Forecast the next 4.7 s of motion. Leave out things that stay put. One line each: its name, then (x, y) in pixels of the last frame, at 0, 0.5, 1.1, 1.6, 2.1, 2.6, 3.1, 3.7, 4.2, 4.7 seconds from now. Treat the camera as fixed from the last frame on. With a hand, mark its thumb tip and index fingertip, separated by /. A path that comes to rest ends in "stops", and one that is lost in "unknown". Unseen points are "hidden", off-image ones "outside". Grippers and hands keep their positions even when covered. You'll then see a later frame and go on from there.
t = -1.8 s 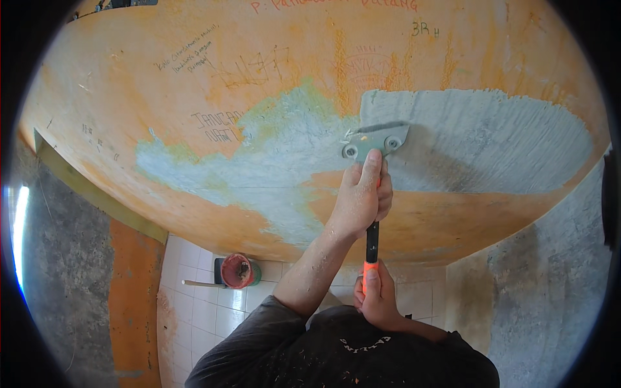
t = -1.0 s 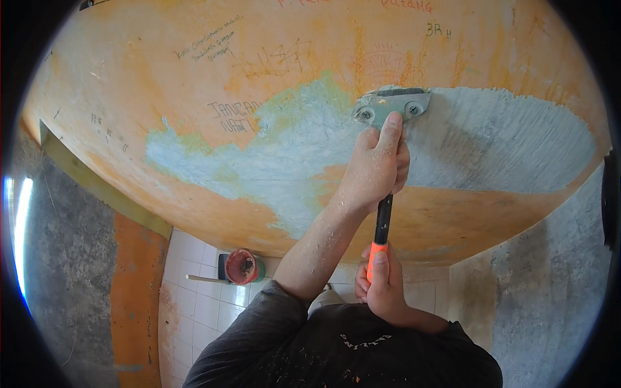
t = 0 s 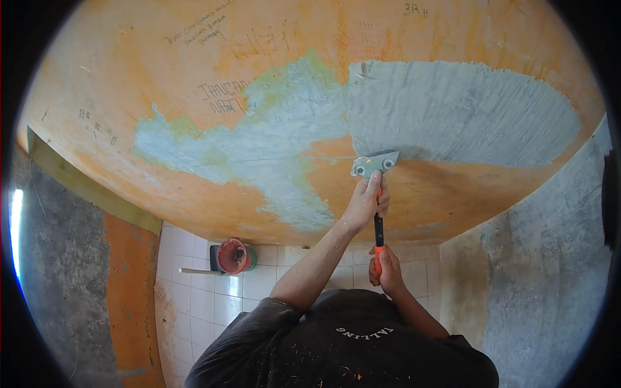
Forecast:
wall scraper with black and orange handle: (377, 209) (376, 208) (374, 206) (372, 203) (368, 194) (367, 177) (364, 132) (378, 204) (370, 209) (371, 207)
left hand: (376, 170)/(381, 189) (373, 171)/(378, 189) (371, 169)/(375, 186) (370, 164)/(375, 183) (368, 150)/(372, 172) (367, 127)/(369, 155) (356, 62)/(368, 97) (371, 164)/(384, 176) (367, 172)/(371, 189) (370, 171)/(371, 189)
right hand: (384, 249)/(371, 255) (383, 243)/(372, 251) (374, 244)/(370, 250) (373, 242)/(370, 249) (368, 237)/(364, 244) (366, 228)/(359, 237) (378, 195)/(367, 210) (393, 247)/(373, 249) (378, 243)/(366, 256) (378, 240)/(368, 253)

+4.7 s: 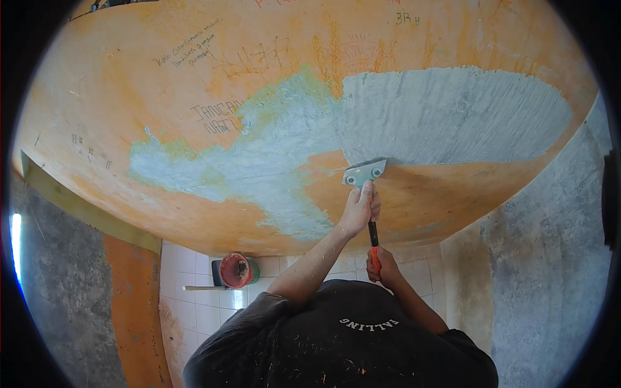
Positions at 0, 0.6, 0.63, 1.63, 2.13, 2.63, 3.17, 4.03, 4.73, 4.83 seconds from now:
wall scraper with black and orange handle: (371, 214) (372, 210) (372, 210) (372, 181) (372, 170) (375, 171) (376, 165) (366, 171) (367, 195) (373, 214)
left hand: (368, 180)/(370, 197) (366, 176)/(370, 194) (367, 176)/(371, 194) (372, 131)/(376, 155) (373, 111)/(376, 135) (376, 109)/(380, 131) (376, 103)/(378, 130) (367, 111)/(369, 138) (369, 144)/(370, 166) (373, 171)/(374, 190)
right hand: (381, 246)/(371, 260) (381, 242)/(376, 258) (382, 242)/(376, 258) (381, 237)/(370, 255) (379, 231)/(369, 253) (386, 230)/(372, 254) (386, 223)/(372, 248) (375, 228)/(361, 250) (379, 240)/(362, 259) (382, 251)/(369, 268)

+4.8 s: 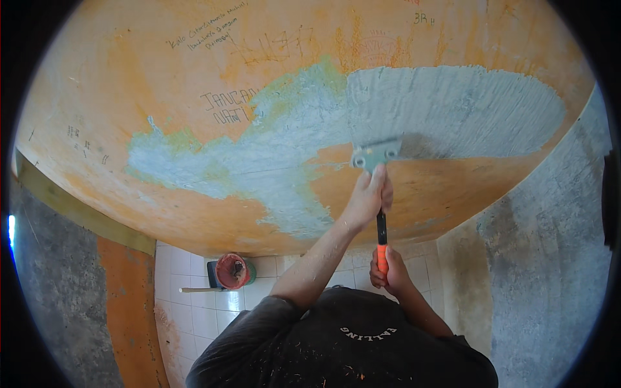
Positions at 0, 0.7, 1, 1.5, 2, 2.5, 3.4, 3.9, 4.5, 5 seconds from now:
wall scraper with black and orange handle: (380, 207) (380, 212) (379, 211) (373, 210) (374, 212) (371, 212) (371, 205) (370, 194) (370, 177) (375, 155)
left hand: (382, 164)/(382, 183) (378, 177)/(380, 193) (377, 177)/(379, 194) (374, 176)/(373, 196) (374, 176)/(373, 195) (374, 174)/(372, 196) (374, 164)/(372, 188) (372, 147)/(368, 180) (374, 122)/(366, 160) (377, 94)/(370, 140)
right hand: (388, 244)/(375, 261) (387, 241)/(380, 256) (387, 239)/(381, 254) (380, 239)/(372, 255) (377, 244)/(371, 259) (376, 245)/(369, 260) (375, 239)/(368, 255) (373, 234)/(367, 252) (376, 226)/(368, 249) (385, 211)/(371, 233)

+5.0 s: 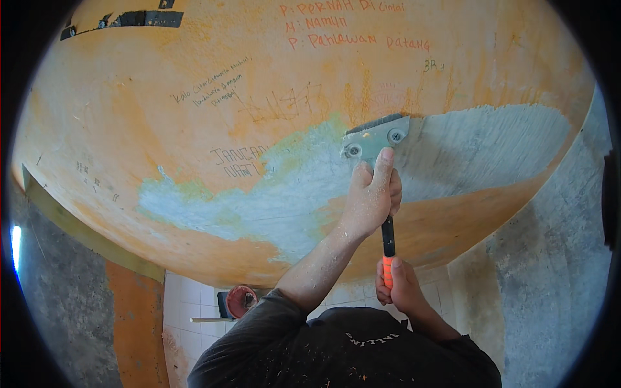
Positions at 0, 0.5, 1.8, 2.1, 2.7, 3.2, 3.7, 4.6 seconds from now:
wall scraper with black and orange handle: (385, 206) (390, 245) (379, 253) (379, 251) (374, 243) (371, 228) (374, 206) (381, 252)
left hand: (386, 147)/(380, 194) (388, 206)/(390, 225) (381, 217)/(380, 233) (380, 215)/(379, 230) (376, 204)/(374, 224) (375, 179)/(369, 207) (379, 139)/(375, 169) (377, 217)/(379, 235)
right hand: (395, 257)/(381, 277) (407, 285)/(386, 290) (381, 287)/(376, 297) (382, 285)/(379, 294) (379, 280)/(375, 292) (375, 275)/(369, 288) (386, 255)/(371, 271) (391, 282)/(383, 294)

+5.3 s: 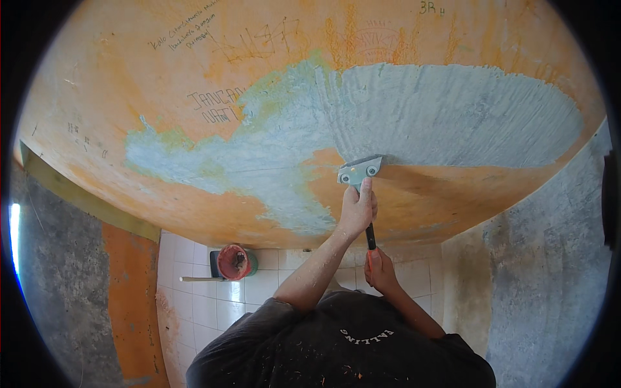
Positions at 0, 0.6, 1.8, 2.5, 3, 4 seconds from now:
wall scraper with black and orange handle: (368, 215) (362, 211) (364, 213) (360, 201) (355, 175) (355, 175)
left hand: (368, 177)/(367, 196) (362, 167)/(361, 191) (365, 171)/(365, 193) (360, 152)/(359, 180) (353, 126)/(354, 156) (354, 124)/(352, 153)
right hand: (374, 251)/(368, 263) (367, 247)/(362, 259) (374, 250)/(363, 263) (366, 245)/(358, 258) (365, 231)/(355, 250) (363, 231)/(352, 251)

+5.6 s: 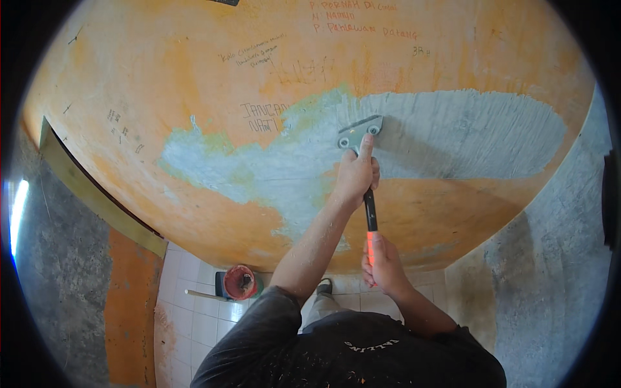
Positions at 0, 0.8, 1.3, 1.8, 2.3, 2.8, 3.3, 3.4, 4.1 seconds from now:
wall scraper with black and orange handle: (368, 189) (373, 219) (374, 219) (375, 217) (372, 209) (376, 215) (367, 198) (372, 212) (363, 187)
left hand: (369, 133)/(368, 154) (371, 182)/(371, 200) (371, 181)/(373, 198) (372, 179)/(375, 197) (366, 170)/(370, 189) (364, 170)/(369, 187) (361, 155)/(364, 176) (367, 165)/(369, 186) (359, 139)/(360, 161)
right hand: (375, 231)/(365, 250) (381, 255)/(370, 258) (379, 255)/(375, 262) (383, 254)/(379, 261) (385, 246)/(382, 255) (381, 250)/(377, 257) (376, 242)/(371, 252) (379, 249)/(374, 259) (374, 231)/(367, 244)

